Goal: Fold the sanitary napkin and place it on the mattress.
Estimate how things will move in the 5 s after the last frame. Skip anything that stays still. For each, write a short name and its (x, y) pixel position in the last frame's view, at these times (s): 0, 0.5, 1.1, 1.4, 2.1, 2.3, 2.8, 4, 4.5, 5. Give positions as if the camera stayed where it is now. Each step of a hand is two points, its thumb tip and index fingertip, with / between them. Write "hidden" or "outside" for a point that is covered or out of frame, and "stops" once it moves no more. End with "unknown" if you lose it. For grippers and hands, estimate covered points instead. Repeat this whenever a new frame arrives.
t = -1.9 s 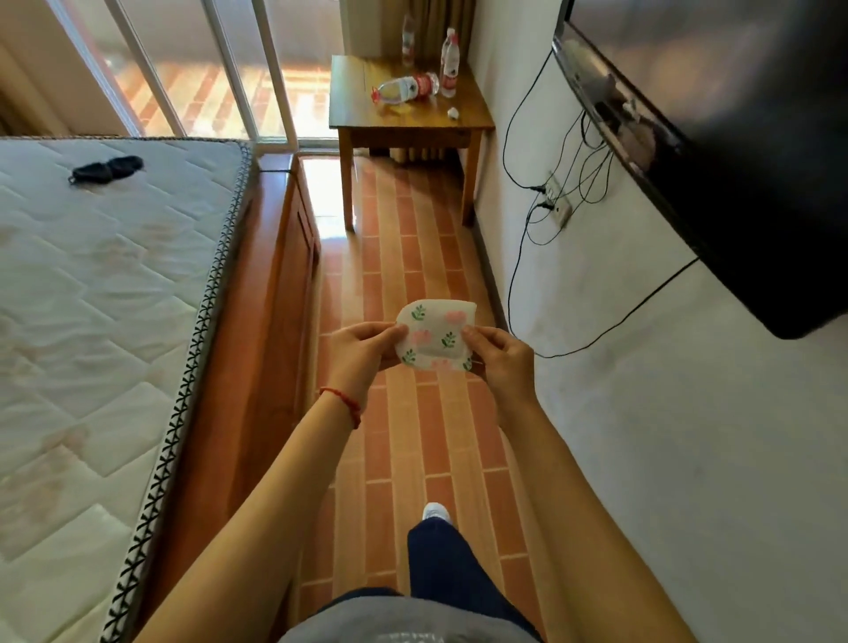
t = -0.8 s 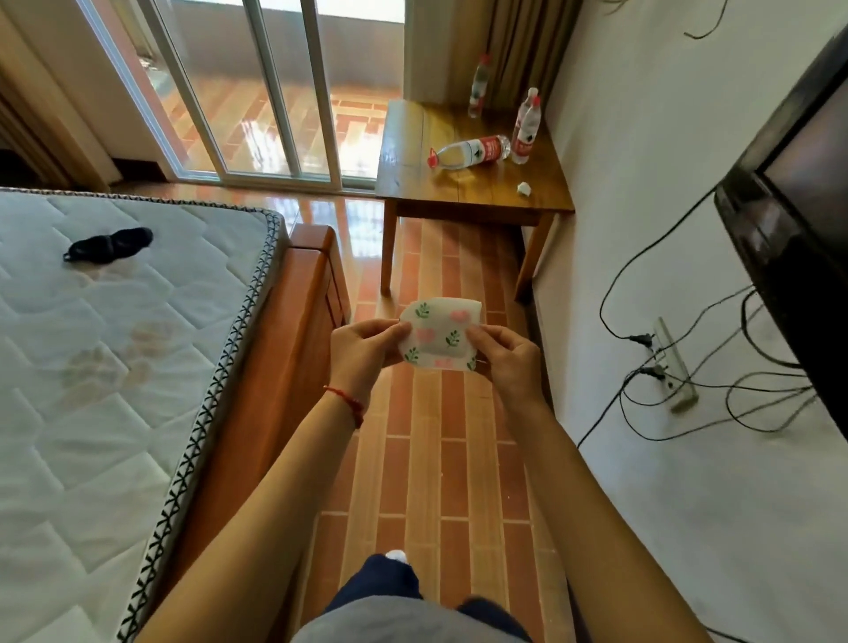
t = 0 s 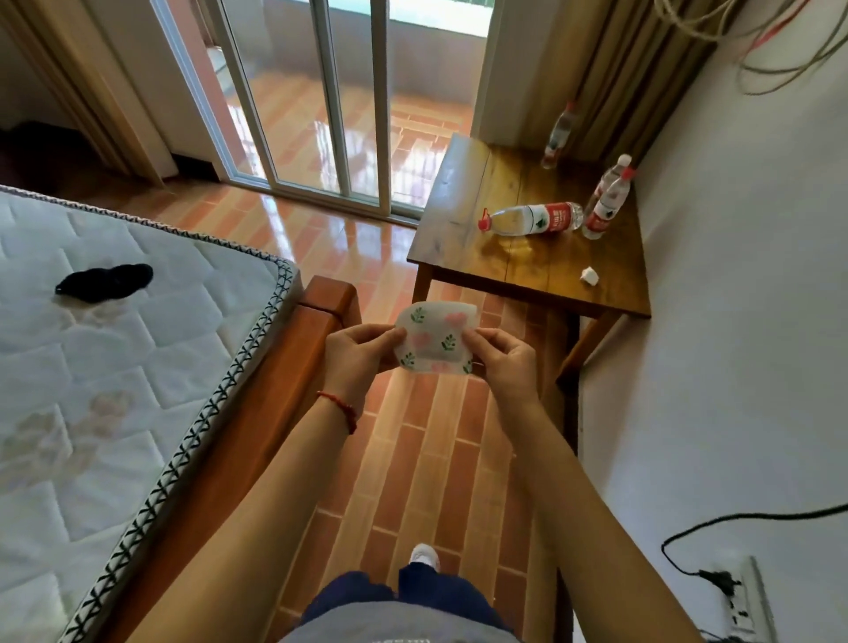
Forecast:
white floral sanitary napkin: (436, 337) (415, 241) (378, 164) (380, 130) (337, 106) (314, 97) (269, 88) (208, 58) (130, 62) (49, 81)
left hand: (404, 330)/(405, 332) (391, 238)/(392, 238) (357, 161)/(356, 164) (360, 131)/(359, 135) (319, 109)/(318, 113) (296, 102)/(296, 100) (253, 95)/(253, 92) (199, 64)/(197, 62) (116, 68)/(115, 65) (35, 88)/(32, 84)
right hand: (462, 329)/(461, 333) (435, 234)/(435, 236) (395, 156)/(393, 163) (394, 122)/(393, 124) (346, 96)/(347, 98) (323, 91)/(325, 91) (278, 80)/(279, 80) (212, 52)/(216, 51) (136, 55)/(141, 52) (53, 74)/(58, 70)

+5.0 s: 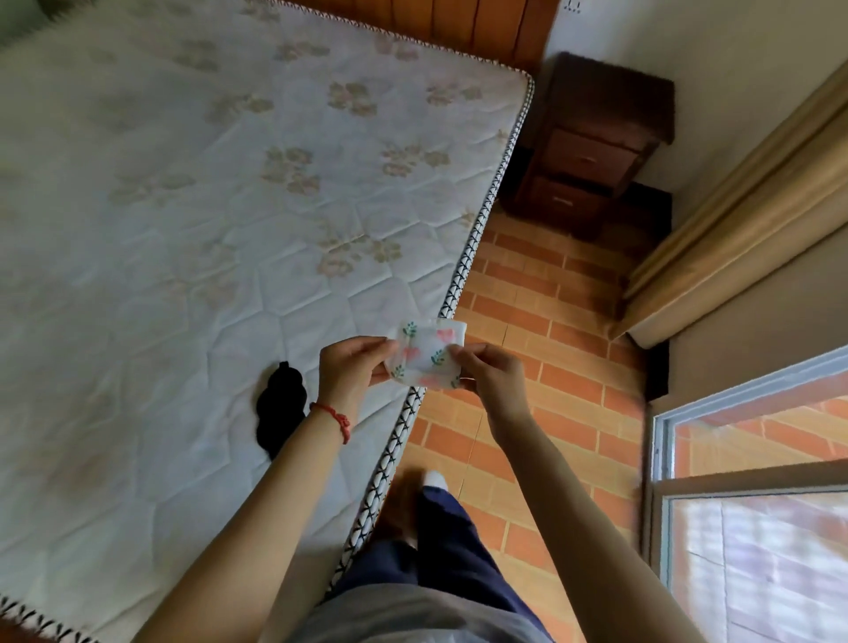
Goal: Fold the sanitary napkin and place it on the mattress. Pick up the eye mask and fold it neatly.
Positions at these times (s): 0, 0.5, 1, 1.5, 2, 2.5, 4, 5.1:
white floral sanitary napkin: (427, 353) (386, 287) (364, 293) (352, 323) (354, 336) stops
black contoured eye mask: (280, 407) (280, 407) (280, 407) (280, 407) (280, 407) (280, 407) (285, 415) (279, 359)
left hand: (396, 346)/(396, 343) (360, 282)/(363, 280) (342, 293)/(342, 295) (335, 327)/(333, 325) (335, 339)/(334, 338) (328, 345)/(324, 341) (279, 464)/(280, 466) (243, 392)/(236, 384)
right hand: (451, 350)/(452, 360) (404, 282)/(406, 283) (380, 286)/(380, 285) (367, 319)/(365, 316) (368, 328)/(368, 329) (376, 326)/(374, 325) (281, 374)/(279, 371) (309, 328)/(310, 321)

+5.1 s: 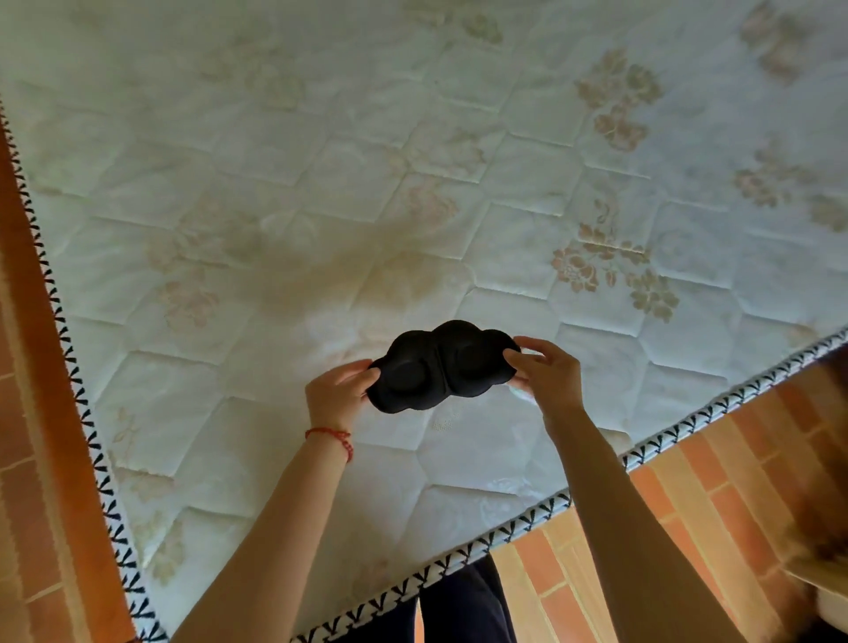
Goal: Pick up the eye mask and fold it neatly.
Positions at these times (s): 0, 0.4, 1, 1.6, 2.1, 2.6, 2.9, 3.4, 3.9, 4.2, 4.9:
black contoured eye mask: (443, 365) (535, 362) outside outside hidden hidden hidden hidden hidden hidden hidden
left hand: (378, 371)/(377, 358) (465, 341)/(462, 325) (781, 303)/(765, 272) outside unknown
right hand: (504, 355)/(510, 342) (611, 381)/(614, 366) outside unknown

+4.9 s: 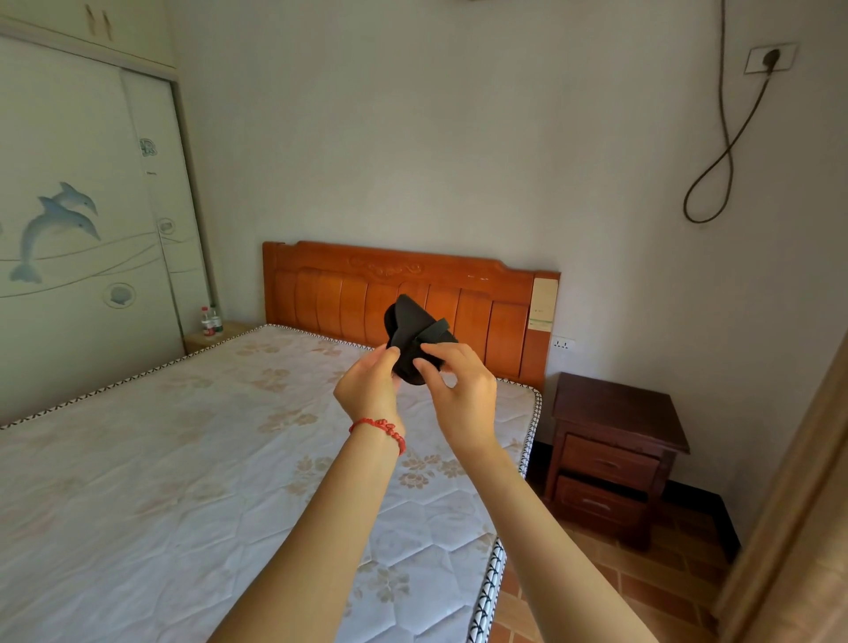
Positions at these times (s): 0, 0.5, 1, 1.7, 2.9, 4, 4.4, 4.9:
black contoured eye mask: (416, 337) (421, 345) (425, 367) (427, 394) (393, 363) (383, 370) (389, 385) (388, 376)
left hand: (397, 352)/(393, 345) (397, 364)/(395, 355) (400, 337)/(383, 321) (409, 372)/(411, 359) (364, 357)/(361, 350) (357, 388)/(359, 372) (372, 407)/(379, 389) (370, 394)/(375, 379)
right hand: (420, 359)/(422, 346) (444, 345)/(444, 346) (448, 357)/(450, 342) (430, 357)/(428, 351) (479, 358)/(476, 367) (499, 357)/(498, 360) (502, 357)/(501, 360) (494, 378)/(491, 383)

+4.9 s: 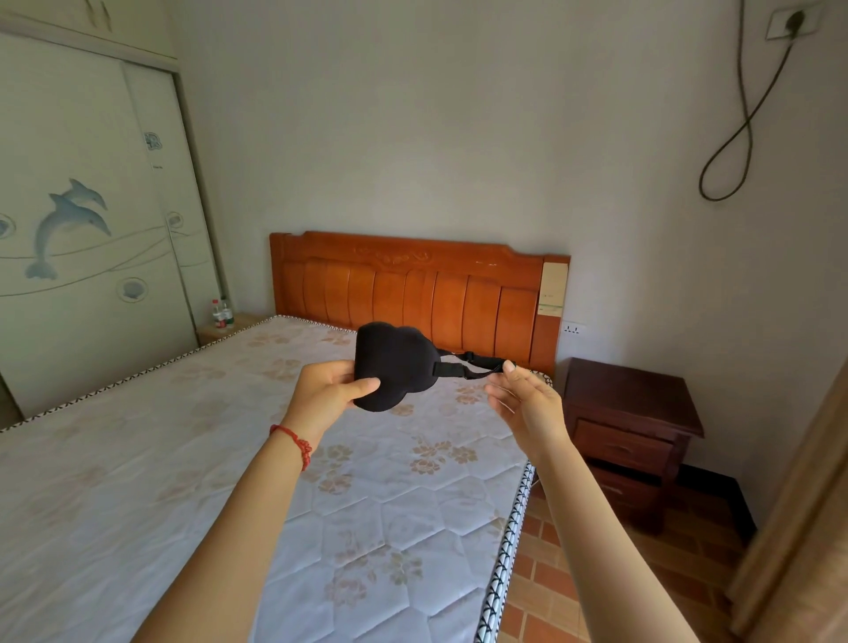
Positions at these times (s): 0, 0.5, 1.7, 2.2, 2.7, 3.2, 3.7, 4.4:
black contoured eye mask: (394, 363) (390, 359) (377, 370) (383, 371) (382, 371) (382, 371) (383, 373) (417, 370)
left hand: (377, 382)/(381, 367) (367, 375)/(369, 357) (355, 387)/(353, 368) (361, 389)/(360, 374) (364, 385)/(363, 370) (362, 388)/(359, 373) (365, 388)/(360, 384) (407, 386)/(398, 382)
right hand: (501, 364)/(499, 369) (482, 394)/(477, 397) (488, 387)/(486, 389) (497, 376)/(490, 378) (485, 385)/(484, 371) (495, 378)/(498, 375) (491, 376)/(490, 376) (442, 373)/(442, 375)

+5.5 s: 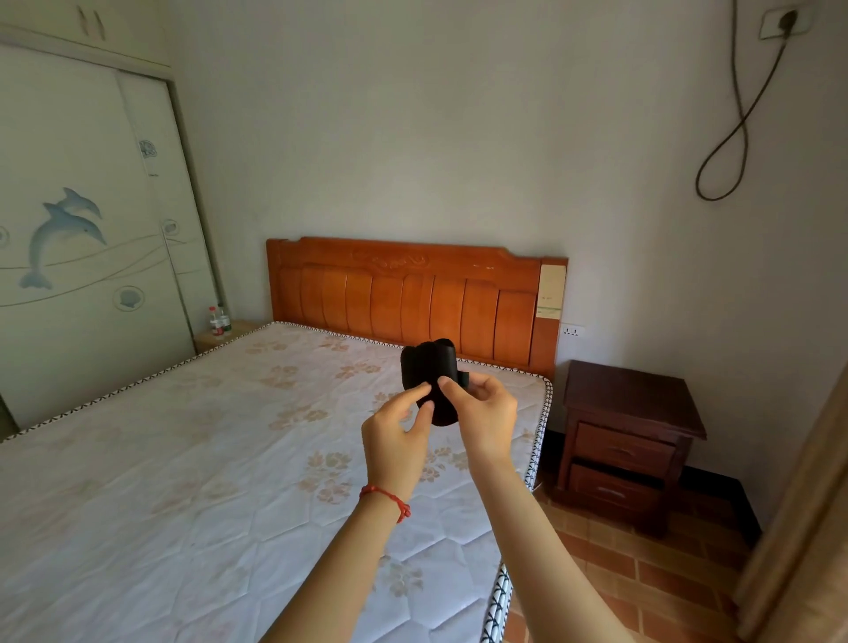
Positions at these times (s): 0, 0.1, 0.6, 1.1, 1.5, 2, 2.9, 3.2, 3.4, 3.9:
black contoured eye mask: (431, 375) (432, 380) (414, 398) (358, 450) (344, 526) (349, 615) outside outside stops
left hand: (428, 403)/(425, 380) (416, 395)/(407, 375) (386, 399)/(387, 392) (333, 452)/(335, 447) (324, 529)/(323, 528) (332, 617)/(330, 620) outside outside outside outside
right hand: (442, 378)/(450, 380) (448, 378)/(454, 380) (437, 395)/(437, 403) (376, 448)/(377, 452) (362, 526)/(361, 528) (366, 614)/(368, 625) outside outside outside outside

